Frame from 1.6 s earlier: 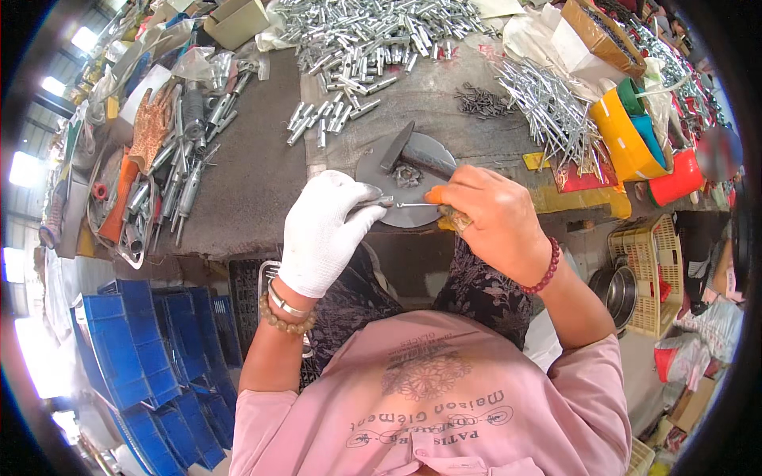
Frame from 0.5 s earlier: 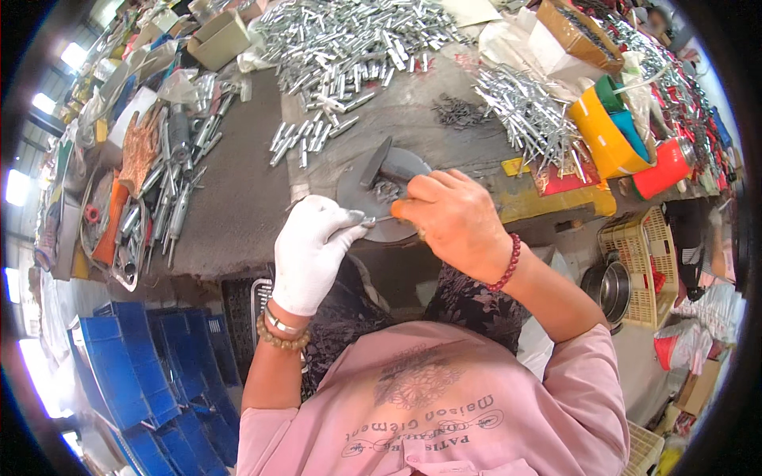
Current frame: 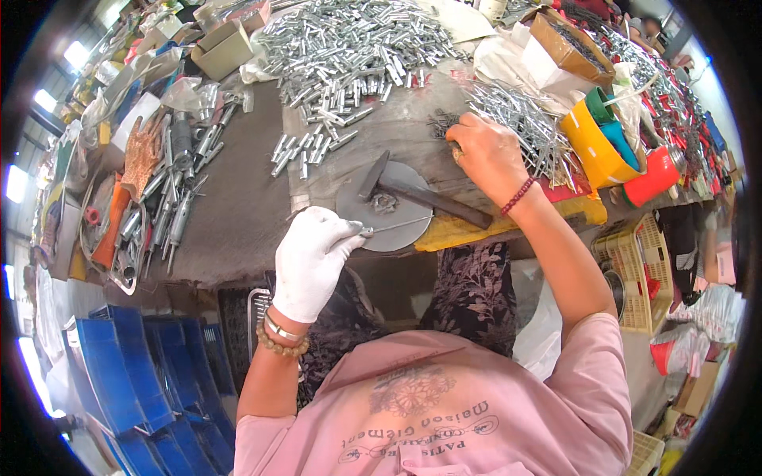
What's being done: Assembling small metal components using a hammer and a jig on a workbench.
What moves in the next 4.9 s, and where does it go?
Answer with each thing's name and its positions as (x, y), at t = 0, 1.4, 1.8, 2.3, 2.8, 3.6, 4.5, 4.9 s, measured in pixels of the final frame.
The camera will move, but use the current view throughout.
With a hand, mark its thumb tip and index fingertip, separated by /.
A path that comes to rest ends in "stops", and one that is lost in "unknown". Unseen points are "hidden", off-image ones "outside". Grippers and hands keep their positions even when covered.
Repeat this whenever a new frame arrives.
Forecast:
hammer with dark handle: (417, 194) (417, 194) (408, 185) (404, 219) (404, 209) (413, 179) stops
slotted silver metal sleeve: (362, 232) (367, 229) (368, 230) (366, 229) (367, 226) (370, 227) (268, 313) hidden
thin silver metal rod: (400, 225) (379, 228) (401, 222) (390, 225) (390, 220) (392, 263) (280, 311) hidden
left hand: (356, 243)/(356, 230) (361, 241)/(355, 230) (361, 239)/(356, 227) (361, 239)/(355, 227) (358, 237)/(354, 226) (362, 261)/(347, 227) (267, 317)/(256, 314) (276, 303)/(267, 306)
right hand: (458, 148)/(456, 142) (399, 224)/(384, 215) (436, 203)/(417, 171) (454, 244)/(417, 213) (452, 237)/(412, 205) (408, 291)/(398, 278) (442, 229)/(426, 203) (442, 228)/(425, 205)

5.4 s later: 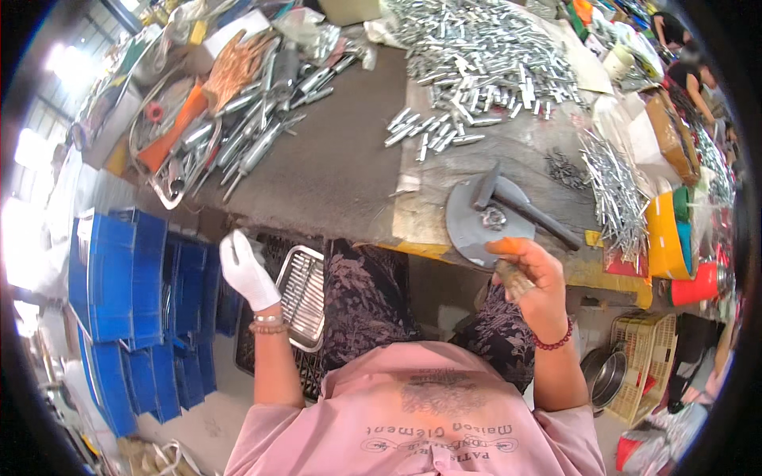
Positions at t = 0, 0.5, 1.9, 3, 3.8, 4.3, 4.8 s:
thin silver metal rod: hidden hidden (487, 234) (501, 237) (504, 236) (487, 234) (481, 235)
left hand: (242, 234)/(247, 233) (416, 151)/(407, 117) (454, 237)/(458, 221) (455, 236)/(460, 225) (456, 236)/(463, 224) (454, 236)/(460, 224) (461, 236)/(462, 227)
right hand: (506, 272)/(491, 247) (505, 287)/(503, 262) (507, 245)/(502, 239) (572, 195)/(571, 179) (554, 174)/(550, 165) (505, 230)/(500, 215) (498, 231)/(489, 215)

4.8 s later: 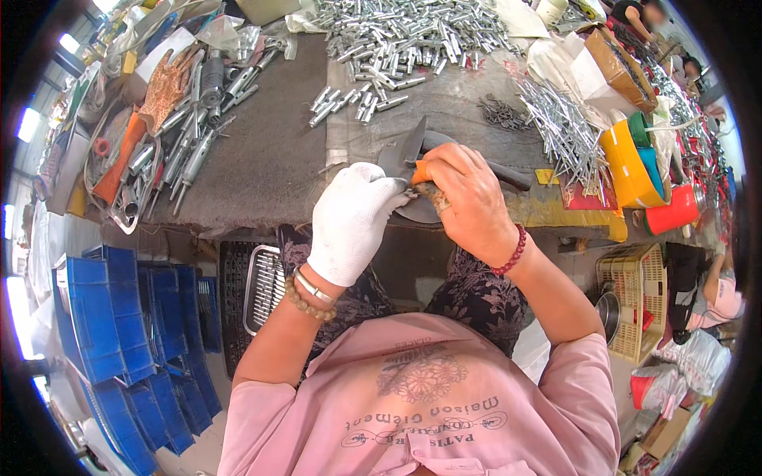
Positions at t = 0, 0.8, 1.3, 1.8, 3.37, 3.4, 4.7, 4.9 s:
slotted silver metal sleeve: (407, 194) (405, 191) (409, 192) (407, 192) (406, 198) (406, 199) (274, 269) hidden
thin silver metal rod: (420, 195) (421, 194) (441, 191) (446, 191) (423, 233) (423, 235) (288, 270) hidden
left hand: (401, 200)/(399, 190) (394, 202)/(397, 185) (397, 201)/(399, 185) (395, 199)/(398, 187) (379, 216)/(375, 181) (377, 224)/(371, 188) (276, 269)/(265, 269) (262, 269)/(255, 270)
right hand: (438, 188)/(424, 173) (425, 189)/(420, 177) (465, 161)/(454, 152) (504, 145)/(490, 116) (433, 262)/(428, 242) (429, 267)/(422, 247) (459, 220)/(446, 201) (456, 225)/(441, 208)

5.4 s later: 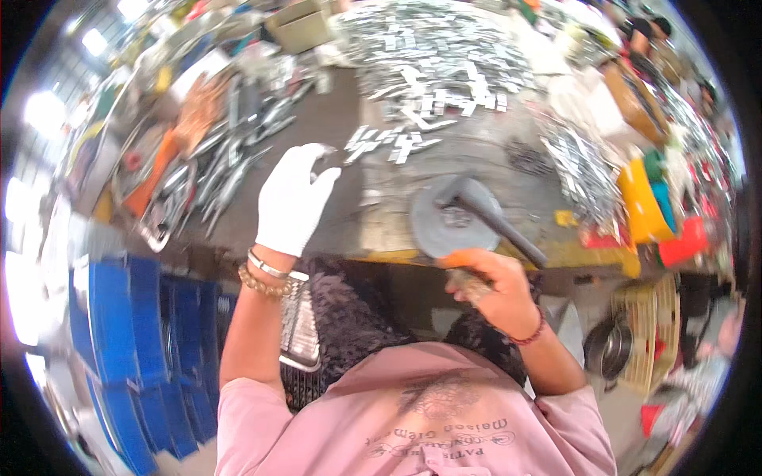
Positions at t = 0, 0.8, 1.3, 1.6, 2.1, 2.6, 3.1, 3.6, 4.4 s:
slotted silver metal sleeve: hidden (398, 217) (427, 235) (429, 235) (432, 238) (430, 239) (431, 238) (430, 238) (437, 238)
thin silver metal rod: hidden hidden (459, 238) (448, 238) (444, 241) (467, 240) (468, 239) (458, 241) (448, 240)
left hand: (326, 173)/(320, 153) (405, 229)/(403, 208) (418, 245)/(421, 232) (416, 242)/(419, 228) (424, 247)/(426, 232) stops
right hand: (459, 283)/(441, 263) (567, 189)/(572, 178) (482, 248)/(473, 239) (469, 246)/(461, 238) (464, 247)/(455, 239) (526, 176)/(518, 163) (514, 175)/(516, 165) (469, 215)/(461, 199) (457, 238)/(428, 207)

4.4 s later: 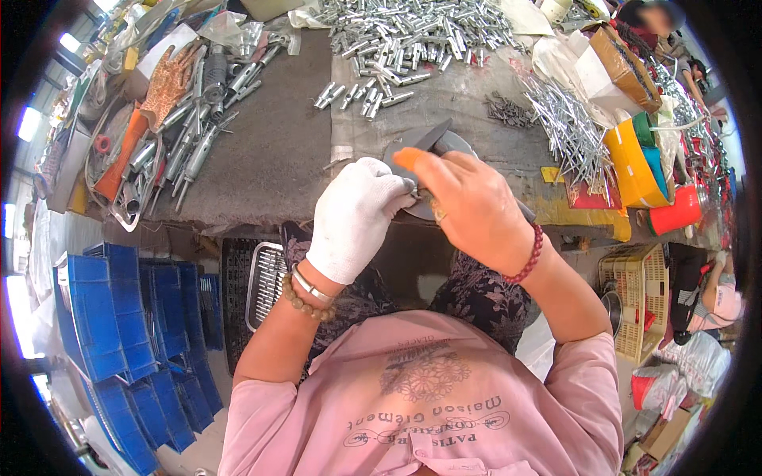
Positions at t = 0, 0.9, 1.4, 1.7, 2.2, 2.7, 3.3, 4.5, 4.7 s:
hammer with dark handle: (452, 146) (461, 154) (455, 188) (459, 166) (470, 165) stops
slotted silver metal sleeve: (417, 194) (414, 193) (411, 195) (410, 197) (409, 190) (373, 206) (278, 276) hidden hidden
thin silver metal rod: (429, 196) (449, 194) (438, 196) (446, 196) (427, 225) (395, 249) (291, 278) hidden hidden
left hand: (405, 204)/(404, 190) (402, 203)/(402, 187) (398, 203)/(401, 186) (401, 208)/(403, 190) (389, 213)/(382, 175) (376, 229)/(355, 191) (279, 277)/(268, 277) (332, 102)/(324, 82) (331, 117)/(325, 103)
right hand: (438, 193)/(405, 159) (485, 185)/(473, 147) (491, 226)/(461, 188) (491, 197)/(468, 162) (444, 261)/(442, 240) (414, 281)/(406, 255) (465, 206)/(453, 188) (441, 234)/(417, 212) (432, 239)/(414, 213)

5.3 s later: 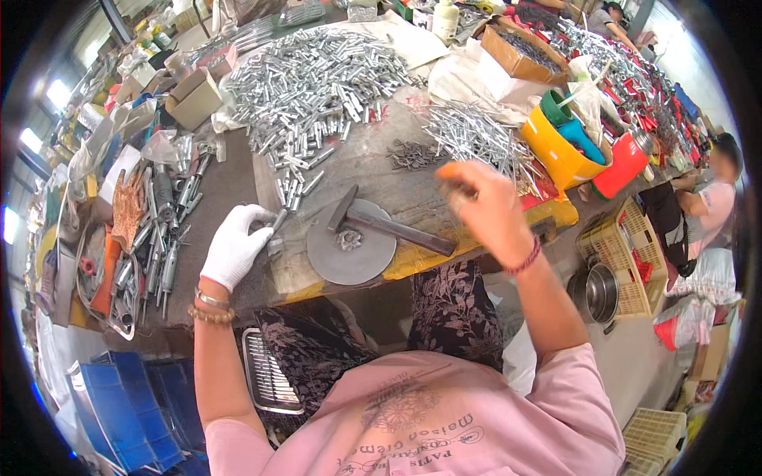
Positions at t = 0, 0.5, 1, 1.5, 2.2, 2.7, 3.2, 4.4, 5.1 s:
hammer with dark handle: (388, 227) (388, 227) (388, 227) (388, 227) (388, 227) (388, 227) (388, 227) (378, 231) (369, 210)
slotted silver metal sleeve: (261, 226) (263, 239) (329, 264) (332, 259) (336, 266) stops
thin silver metal rod: hidden hidden (413, 215) (358, 255) (367, 255) (373, 254) (359, 257) (371, 252) (365, 270)
left hand: (268, 234)/(265, 218) (265, 246)/(256, 219) (324, 269)/(326, 253) (327, 269)/(326, 256) (332, 277)/(331, 263) stops
right hand: (452, 192)/(443, 176) (468, 143)/(460, 134) (426, 221)/(410, 212) (390, 259)/(378, 251) (392, 224)/(379, 222) (366, 164)/(367, 159) (360, 247)/(352, 239) (418, 256)/(379, 226) (395, 286)/(387, 270)

